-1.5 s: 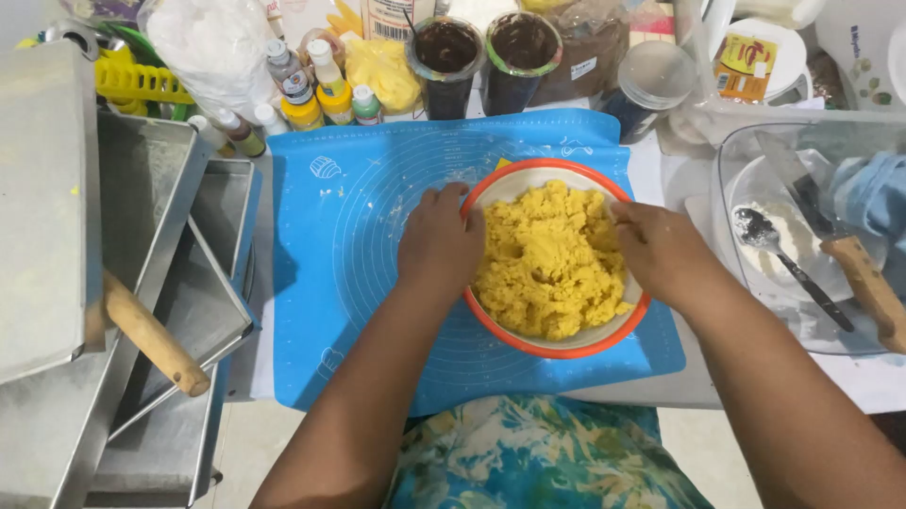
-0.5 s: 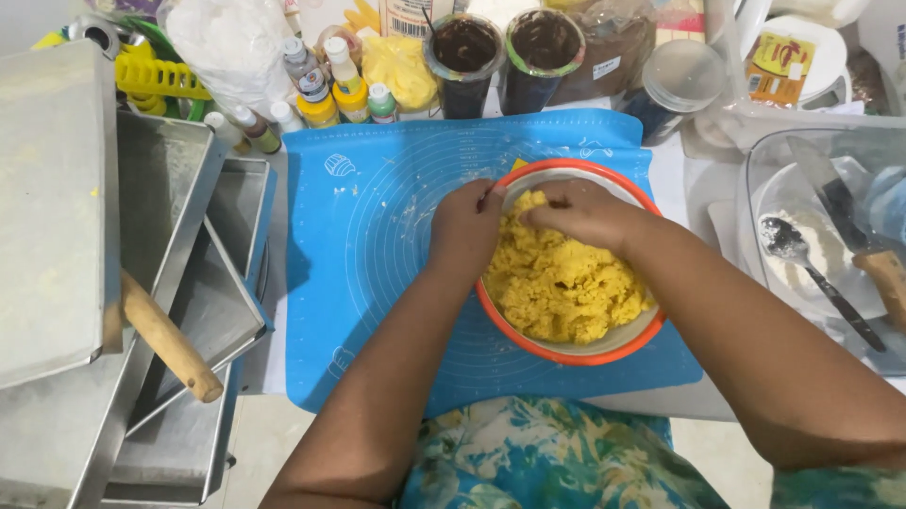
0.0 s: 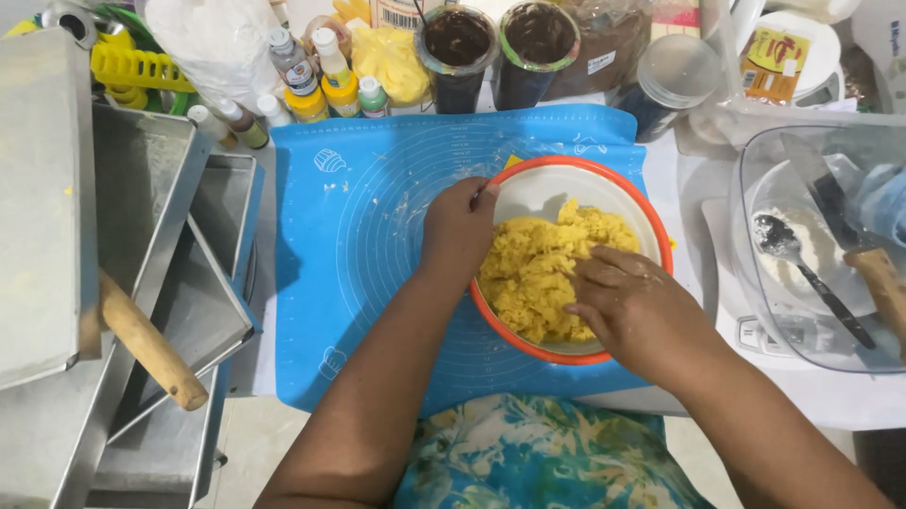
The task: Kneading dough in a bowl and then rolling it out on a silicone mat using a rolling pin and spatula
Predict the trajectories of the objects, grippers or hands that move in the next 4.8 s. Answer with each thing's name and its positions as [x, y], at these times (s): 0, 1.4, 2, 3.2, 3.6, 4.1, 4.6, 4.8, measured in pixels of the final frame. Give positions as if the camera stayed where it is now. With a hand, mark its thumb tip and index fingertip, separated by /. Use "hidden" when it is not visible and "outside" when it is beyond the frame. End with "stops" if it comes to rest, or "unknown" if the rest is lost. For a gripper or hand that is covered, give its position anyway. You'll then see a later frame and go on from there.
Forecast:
orange-rimmed bowl of yellow dough: [569, 260] [579, 260] [574, 260] [405, 199] [400, 193] [380, 175] stops
blue silicone mat: [467, 256] [467, 256] [467, 256] [501, 264] stops
left hand: [493, 184]/[491, 182] [475, 146]/[461, 132] [522, 308]/[489, 268] [372, 287]/[372, 243] [370, 272]/[369, 233] [328, 244]/[330, 249] [386, 294]/[366, 280] [397, 294]/[380, 276]
right hand: [569, 308]/[571, 290] [857, 134]/[870, 228] [664, 272]/[653, 258] [705, 352]/[707, 360] [688, 342]/[702, 314] [516, 306]/[501, 278] [540, 207]/[510, 198] [600, 164]/[594, 124]

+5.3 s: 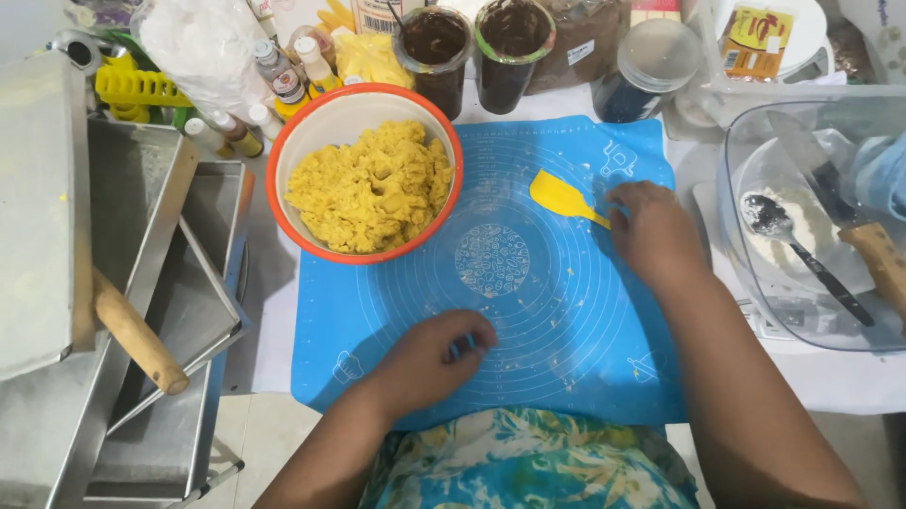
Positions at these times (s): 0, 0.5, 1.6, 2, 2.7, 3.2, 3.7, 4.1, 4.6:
yellow spatula: [595, 216] [595, 216] [599, 221] [615, 204] stops
black-handled metal spoon: [804, 256] [804, 256] [804, 256] [804, 256] [811, 246] [827, 255] [648, 273] [584, 205] [640, 244]
left hand: [480, 354]/[492, 340] [513, 408]/[492, 424] [421, 278]/[420, 282] [409, 272]/[413, 278] [404, 273]/[411, 279] [405, 273]/[411, 279] [404, 270]/[410, 275] [404, 265]/[409, 275] [403, 270]/[405, 288]
right hand: [614, 215]/[608, 202] [598, 397]/[623, 420] [624, 247]/[627, 236] [634, 243]/[630, 219] [822, 266]/[814, 253] [846, 274]/[839, 260] [657, 285]/[653, 275] [587, 213]/[589, 204] [649, 253]/[649, 243]

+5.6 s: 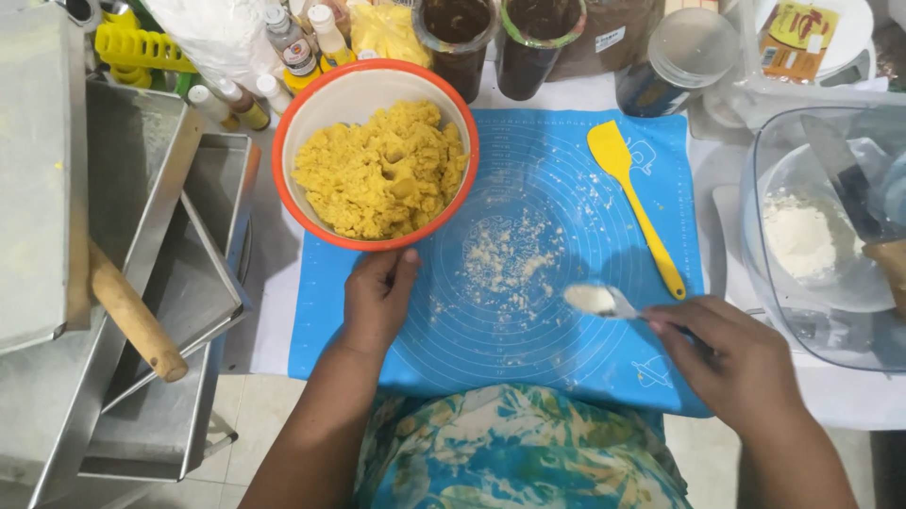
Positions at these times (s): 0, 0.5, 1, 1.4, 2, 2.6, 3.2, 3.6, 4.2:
black-handled metal spoon: [644, 315] [712, 254] [822, 263] [826, 272] stops
left hand: [411, 255]/[419, 263] [409, 255]/[415, 264] [411, 256]/[417, 262] [414, 254]/[419, 263] [412, 253]/[420, 264] [409, 250]/[415, 263] [411, 253]/[418, 260] [402, 256]/[407, 258] [385, 167]/[380, 196]
right hand: [657, 329]/[646, 316] [729, 266]/[725, 259] [860, 272]/[853, 236] [565, 294]/[556, 247] [581, 251]/[596, 207] [448, 234]/[449, 194] [519, 328]/[493, 295] [521, 295]/[501, 286] [589, 269]/[594, 283]

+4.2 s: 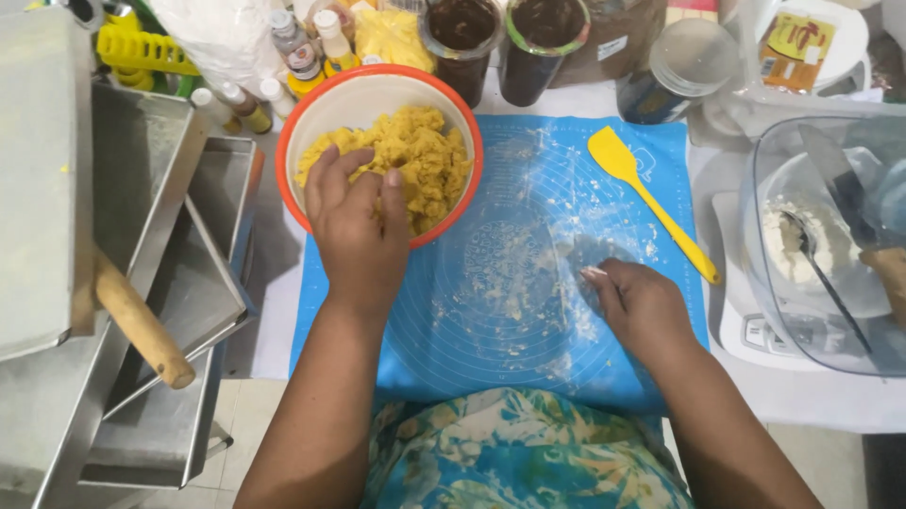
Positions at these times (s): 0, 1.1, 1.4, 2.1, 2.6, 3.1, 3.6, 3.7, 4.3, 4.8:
yellow spatula: [650, 201] [658, 219] [661, 223] [665, 234] stops
wooden rolling pin with dark handles: hidden hidden hidden [900, 311] [864, 398] [784, 292] [553, 320] [546, 327] [524, 323] [568, 311]
left hand: [391, 174]/[385, 202] [426, 239]/[432, 237] [427, 251]/[434, 250] [416, 262]/[422, 254] [404, 257]/[407, 245] [516, 320]/[501, 253] [463, 312]/[476, 257] [438, 316]/[460, 274] [416, 300]/[448, 288] [474, 219]/[503, 236]
right hand: [590, 275]/[595, 289] [662, 255]/[671, 218] [656, 274]/[663, 244] outside [772, 327]/[737, 346] [620, 359]/[618, 381] [648, 379]/[650, 361] [647, 375]/[655, 365] [819, 254]/[796, 246] [795, 242]/[769, 215]

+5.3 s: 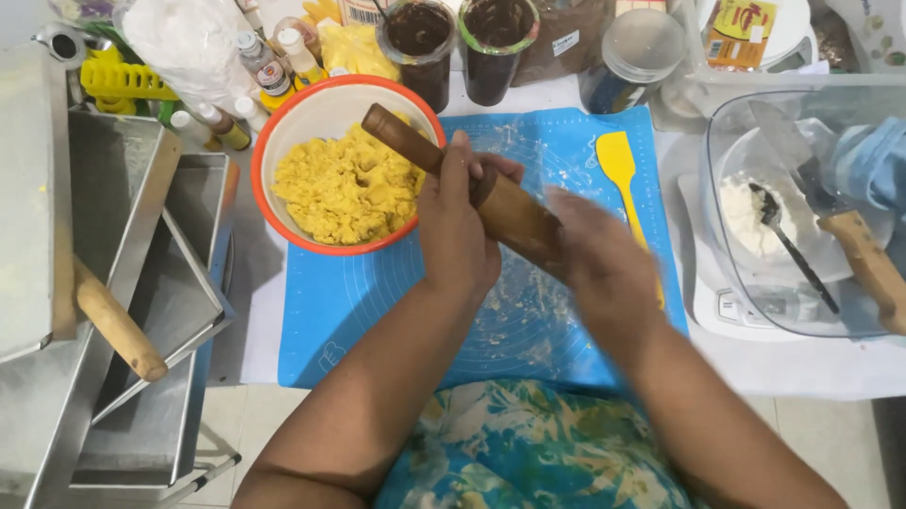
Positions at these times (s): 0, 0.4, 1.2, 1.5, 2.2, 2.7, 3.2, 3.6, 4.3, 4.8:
wooden rolling pin with dark handles: [527, 226] [525, 232] [521, 229] [525, 241] [524, 238] [500, 295] [493, 307] [491, 299] [487, 307] [489, 323]
left hand: [457, 136]/[473, 177] [447, 141]/[460, 198] [461, 149]/[472, 217] [422, 161]/[464, 204] [443, 158]/[474, 195] [395, 256]/[410, 271] [402, 306]/[396, 303] [464, 321]/[461, 280] [457, 332]/[462, 295] [453, 353]/[467, 320]
right hand: [565, 228]/[548, 221] [556, 214]/[539, 223] [491, 270]/[500, 196] [534, 293]/[511, 231] [470, 254]/[464, 192] [549, 327]/[511, 272] [531, 335]/[495, 283] [413, 200]/[404, 147] [388, 182]/[372, 149] [350, 133]/[345, 113]

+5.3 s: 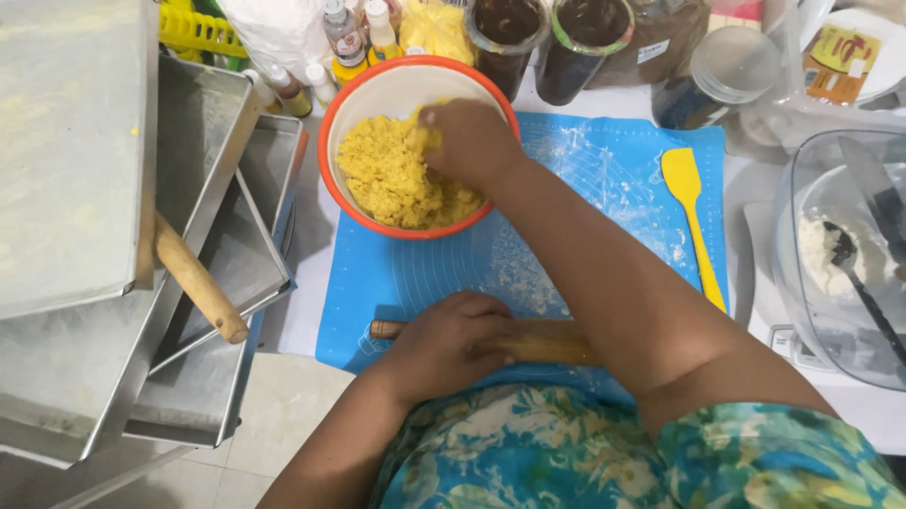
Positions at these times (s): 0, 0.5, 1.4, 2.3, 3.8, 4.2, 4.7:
small lump of yellow dough: [436, 120] [497, 109] [475, 117] [579, 252] [561, 254] [554, 248] [554, 248]
left hand: [509, 359]/[519, 330] [519, 345]/[529, 325] [516, 374]/[537, 345] [540, 373]/[551, 334] [539, 364]/[547, 330] [535, 369]/[542, 325] [529, 369]/[542, 324]
right hand: [431, 155]/[423, 125] [497, 67]/[472, 85] [475, 49]/[453, 89] [561, 184]/[565, 165] [511, 201]/[521, 156] [552, 148]/[562, 121] [438, 207]/[383, 177]

